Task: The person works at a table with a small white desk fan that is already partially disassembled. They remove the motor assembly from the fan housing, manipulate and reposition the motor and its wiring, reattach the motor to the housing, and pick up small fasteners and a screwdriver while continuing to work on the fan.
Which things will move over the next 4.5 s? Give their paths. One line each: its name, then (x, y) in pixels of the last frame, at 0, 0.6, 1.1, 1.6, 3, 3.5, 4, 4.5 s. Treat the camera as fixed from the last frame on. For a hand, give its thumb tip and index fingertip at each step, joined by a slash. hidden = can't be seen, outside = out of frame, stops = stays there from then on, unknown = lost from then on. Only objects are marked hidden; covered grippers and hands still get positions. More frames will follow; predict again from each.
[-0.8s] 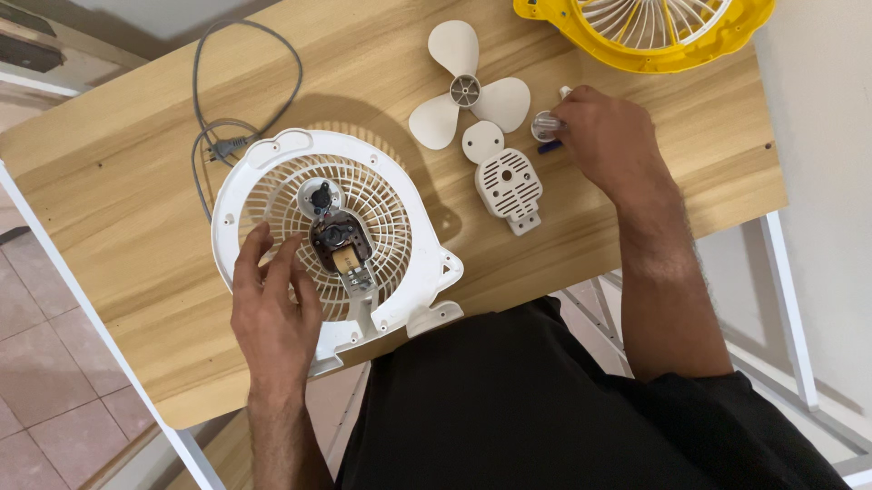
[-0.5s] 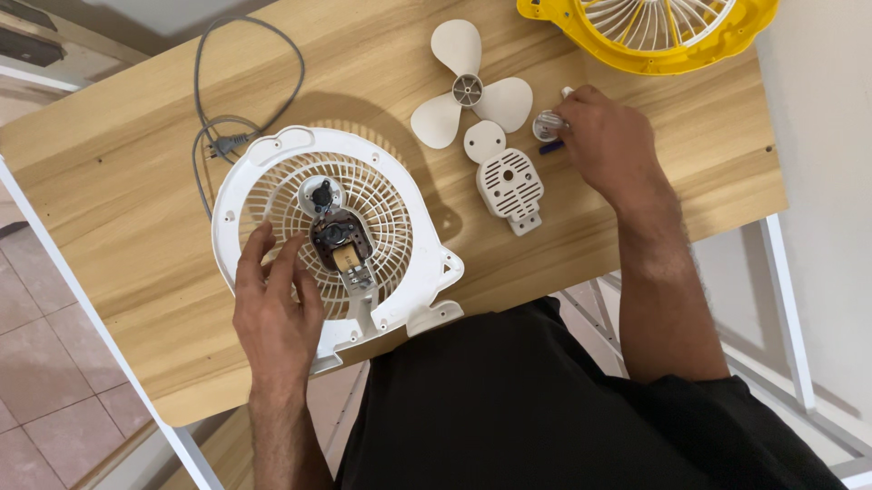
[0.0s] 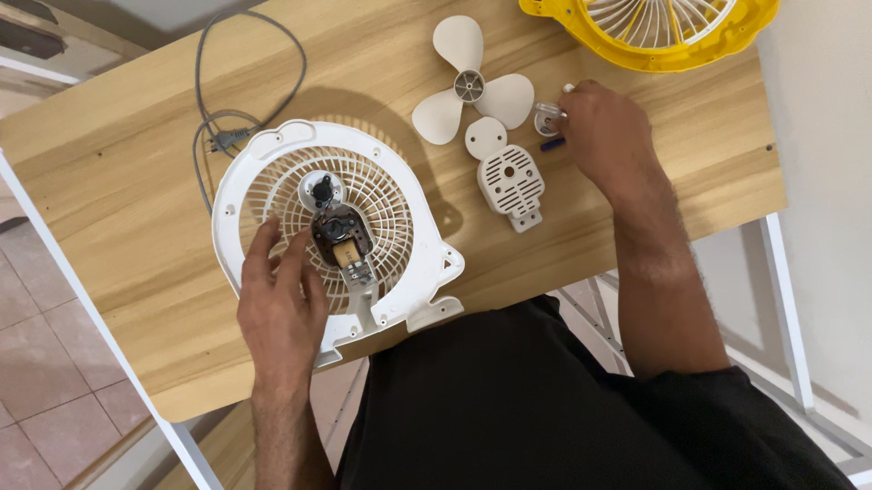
clear-handled screwdriver with yellow shaft: (552, 112) (558, 113) (560, 115) (588, 105) (395, 146) (427, 150) (401, 144) (388, 151)
left hand: (305, 265)/(303, 232) (319, 264)/(317, 228) (316, 267)/(315, 230) (317, 265)/(314, 230) (297, 199)/(299, 187) (325, 195)/(319, 177) (347, 206)/(288, 174) (343, 196)/(297, 166)
right hand: (554, 122)/(565, 116) (556, 122)/(566, 119) (560, 125)/(572, 117) (576, 119)/(584, 107) (385, 159)/(367, 132) (403, 177)/(394, 134) (374, 171)/(380, 146) (363, 177)/(359, 158)

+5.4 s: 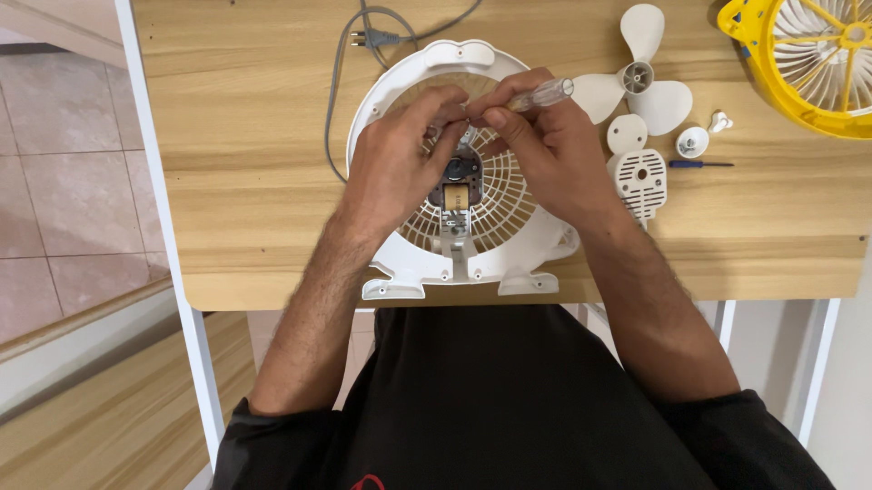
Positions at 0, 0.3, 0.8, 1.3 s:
clear-handled screwdriver with yellow shaft: (526, 101) (528, 99) (654, 118) (659, 138)
left hand: (460, 129)/(459, 95) (460, 132)/(459, 95) (377, 167)/(377, 154) (388, 164)/(387, 149)
right hand: (494, 115)/(495, 103) (498, 113)/(501, 99) (634, 122)/(614, 131) (632, 139)/(620, 141)

